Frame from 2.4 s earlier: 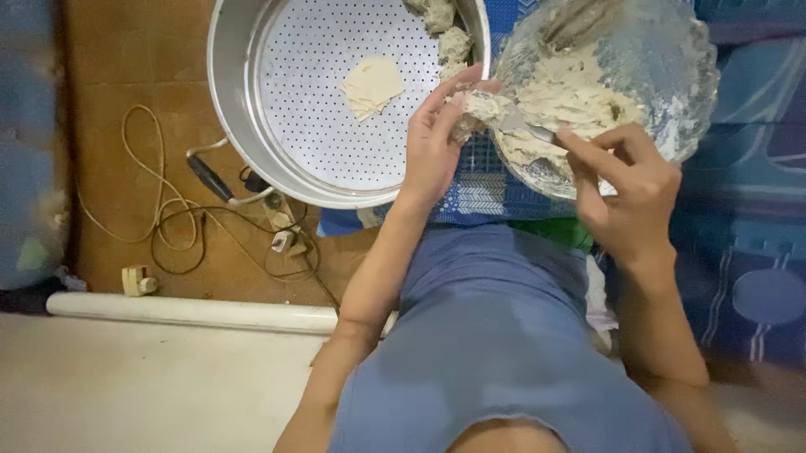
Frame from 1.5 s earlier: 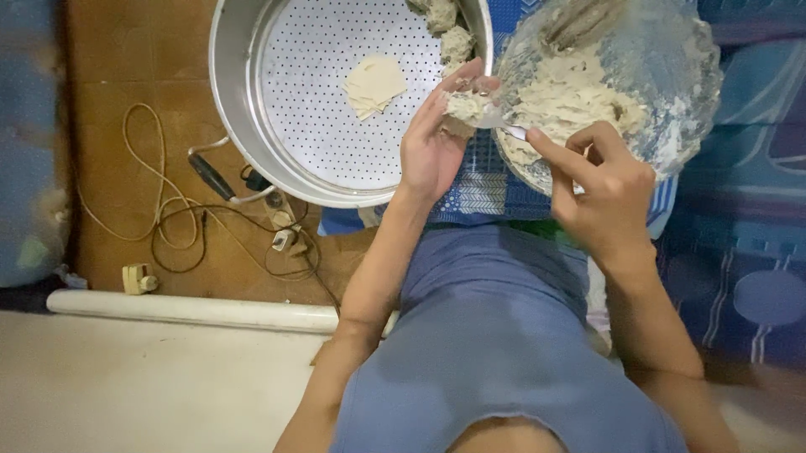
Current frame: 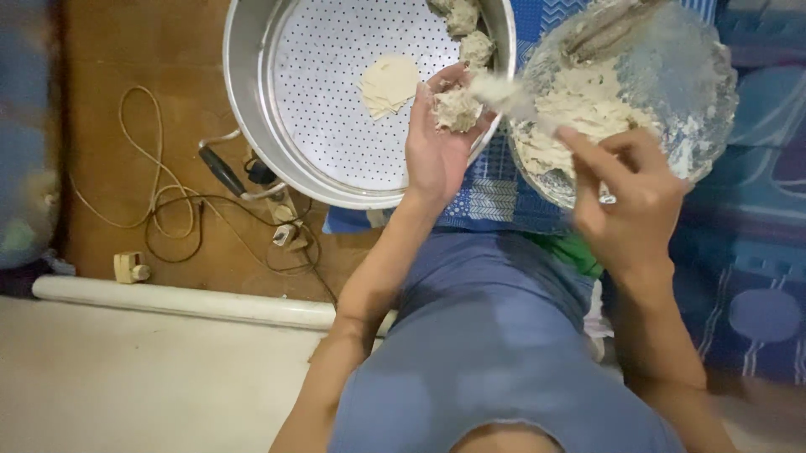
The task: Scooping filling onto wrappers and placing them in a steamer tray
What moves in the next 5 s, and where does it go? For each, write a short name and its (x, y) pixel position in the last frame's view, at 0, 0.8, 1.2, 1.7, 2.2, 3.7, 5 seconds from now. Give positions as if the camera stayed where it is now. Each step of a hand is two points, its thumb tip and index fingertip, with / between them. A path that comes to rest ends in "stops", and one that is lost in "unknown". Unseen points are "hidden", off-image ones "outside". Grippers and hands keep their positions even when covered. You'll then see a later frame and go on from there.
metal fork: (536, 118) (552, 116) (540, 120) (548, 111) (527, 129) (546, 137) (524, 130)
dumpling with pale filling: (456, 109) (483, 90) (463, 94) (465, 97) (465, 94) (470, 86) (453, 94)
left hand: (428, 88)/(460, 71) (434, 97)/(469, 67) (425, 80)/(462, 64) (434, 81)/(467, 71) (437, 84)/(462, 70) (425, 86)/(467, 47) (409, 88)/(444, 54)
right hand: (587, 150)/(565, 132) (615, 149)/(585, 131) (595, 145)/(571, 130) (589, 140)/(576, 122) (573, 154)/(553, 140) (585, 168)/(573, 147) (576, 157)/(550, 142)

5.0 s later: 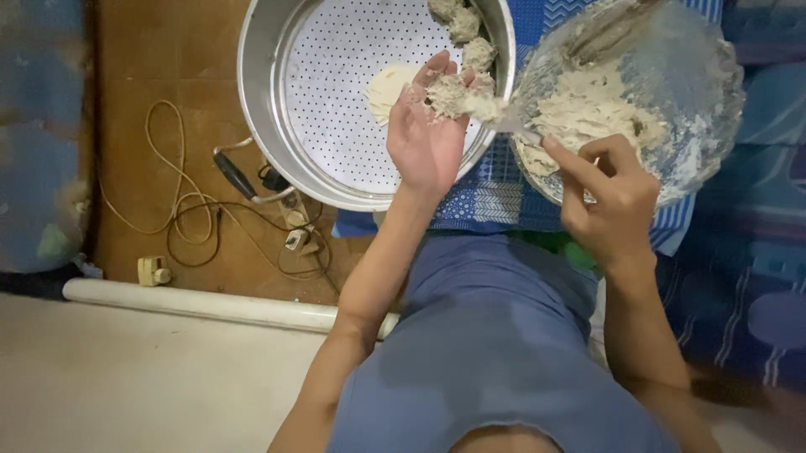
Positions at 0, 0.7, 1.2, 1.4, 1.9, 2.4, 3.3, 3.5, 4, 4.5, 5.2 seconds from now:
metal fork: (521, 131) (522, 112) (636, 119) (637, 124) (627, 119) (618, 114) (546, 128) (545, 128) (555, 128) (555, 123) (553, 121)
dumpling with pale filling: (450, 97) (474, 101) (464, 111) (466, 129) (474, 130) (476, 128) (485, 109) (488, 111) (483, 106) (478, 101) (471, 100)
left hand: (406, 92)/(440, 59) (399, 86)/(455, 39) (426, 95)/(459, 68) (438, 105)/(465, 87) (460, 114)/(477, 91) (459, 113)/(479, 90) (470, 85)/(492, 64) (484, 97)/(493, 64) (478, 94)/(480, 62) (466, 90)/(471, 61) (474, 96)/(471, 61)
right hand: (575, 156)/(547, 141) (563, 143)/(547, 124) (657, 132)/(657, 123) (651, 134)/(665, 135) (620, 111)/(633, 136) (616, 110)/(622, 111) (576, 143)/(571, 128) (576, 144)/(571, 132) (598, 141)/(595, 134) (586, 143)/(585, 136) (596, 146)/(589, 128)

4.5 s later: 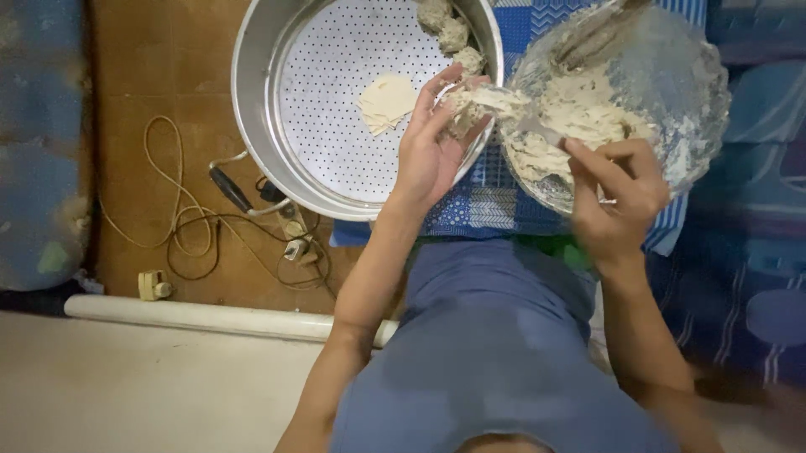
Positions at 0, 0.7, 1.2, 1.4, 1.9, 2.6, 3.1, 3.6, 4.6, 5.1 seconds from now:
metal fork: (542, 130) (540, 127) (515, 141) (548, 130) (368, 368) (490, 201) (536, 139) (523, 130) (528, 134) (505, 142)
dumpling with pale filling: (466, 111) (459, 109) (456, 106) (454, 103) (453, 106) (444, 105) (451, 109) (445, 107) (449, 110) (453, 109)
left hand: (453, 100)/(458, 71) (462, 106)/(458, 71) (448, 103)/(443, 62) (444, 101)/(439, 61) (444, 107)/(438, 69) (440, 106)/(435, 66) (440, 104)/(432, 61) (438, 102)/(428, 54) (441, 106)/(438, 60) (438, 103)/(437, 59)
right hand: (573, 148)/(572, 142) (584, 151)/(575, 134) (563, 164)/(539, 149) (584, 153)/(574, 139) (523, 441)/(501, 334) (540, 341)/(576, 332) (585, 160)/(570, 147) (557, 156)/(547, 140) (579, 155)/(552, 143) (557, 165)/(528, 153)

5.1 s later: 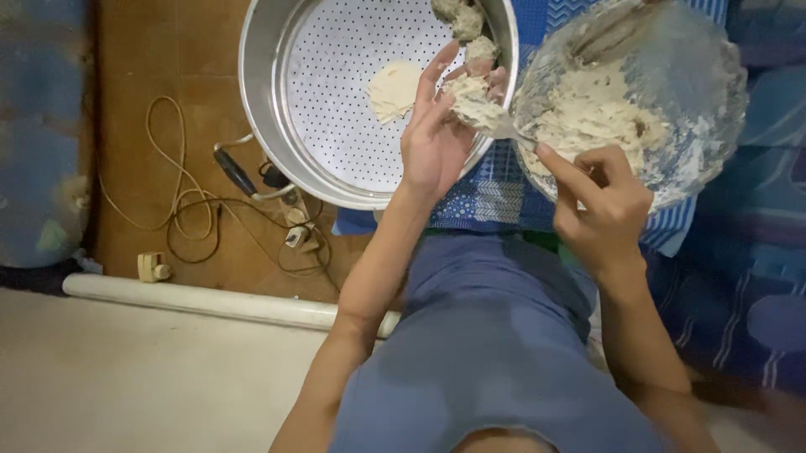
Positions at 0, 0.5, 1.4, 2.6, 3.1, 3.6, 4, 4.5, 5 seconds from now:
metal fork: (519, 136) (543, 132) (569, 110) (540, 122) (523, 116) (548, 145) (563, 126) (560, 114) (564, 115)
dumpling with pale filling: (467, 99) (455, 99) (485, 84) (461, 80) (466, 96) (467, 89) (481, 78) (482, 77) (473, 92)
left hand: (452, 93)/(453, 47) (415, 85)/(454, 46) (415, 78)/(470, 25) (412, 94)/(437, 34) (448, 112)/(448, 50) (421, 109)/(429, 42) (417, 101)/(458, 70) (423, 78)/(475, 43) (441, 80)/(475, 46)
right hand: (571, 162)/(542, 148) (581, 159)/(566, 147) (625, 132)/(597, 126) (581, 151)/(562, 134) (562, 154)/(553, 131) (583, 167)/(578, 156) (613, 148)/(592, 137) (607, 135)/(586, 126) (616, 132)/(590, 123)

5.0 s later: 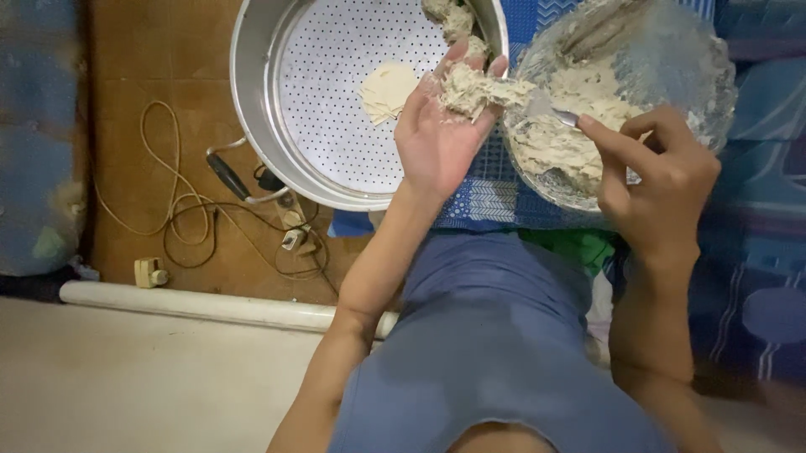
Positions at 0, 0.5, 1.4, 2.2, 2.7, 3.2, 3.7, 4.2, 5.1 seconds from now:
metal fork: (555, 112) (528, 133) (532, 129) (525, 136) (535, 126) (544, 127) (539, 125) (555, 120) (552, 135)
dumpling with pale filling: (463, 91) (450, 93) (460, 88) (458, 81) (460, 97) (452, 99) (451, 102) (461, 107) (458, 124)
left hand: (431, 79)/(465, 45) (427, 96)/(450, 65) (434, 95)/(456, 56) (427, 108)/(440, 45) (421, 96)/(455, 68) (425, 89)/(439, 55) (427, 86)/(445, 60) (442, 93)/(455, 64) (433, 72)/(481, 81)
right hand: (608, 128)/(581, 119) (573, 157)/(551, 144) (570, 155)/(554, 140) (569, 157)/(546, 143) (580, 155)/(554, 141) (581, 150)/(567, 139) (586, 150)/(565, 137) (607, 144)/(581, 136) (598, 148)/(582, 145)

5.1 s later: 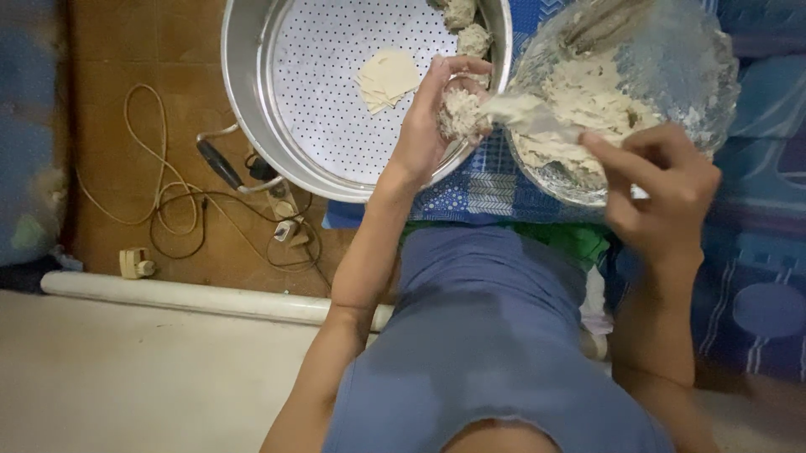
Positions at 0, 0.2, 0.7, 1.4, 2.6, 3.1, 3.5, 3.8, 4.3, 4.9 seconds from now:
metal fork: (559, 128) (554, 131) (522, 131) (542, 116) (535, 70) (532, 96) (546, 87) (594, 74) (547, 85) (540, 81)
dumpling with pale filling: (463, 115) (462, 115) (458, 72) (461, 68) (471, 76) (466, 86) (473, 78) (462, 83) stops
left hand: (440, 59)/(488, 70) (439, 63)/(488, 73) (405, 68)/(429, 15) (406, 83)/(396, 8) (412, 66)/(446, 13) (409, 66)/(433, 11) (421, 62)/(468, 32) (417, 62)/(466, 36) stops
right hand: (604, 143)/(590, 139) (608, 142)/(580, 133) (565, 157)/(545, 141) (581, 145)/(568, 129) (572, 99)/(559, 81) (588, 121)/(560, 105) (598, 115)/(571, 97) (635, 109)/(619, 89) (589, 123)/(572, 99) (581, 120)/(560, 99)

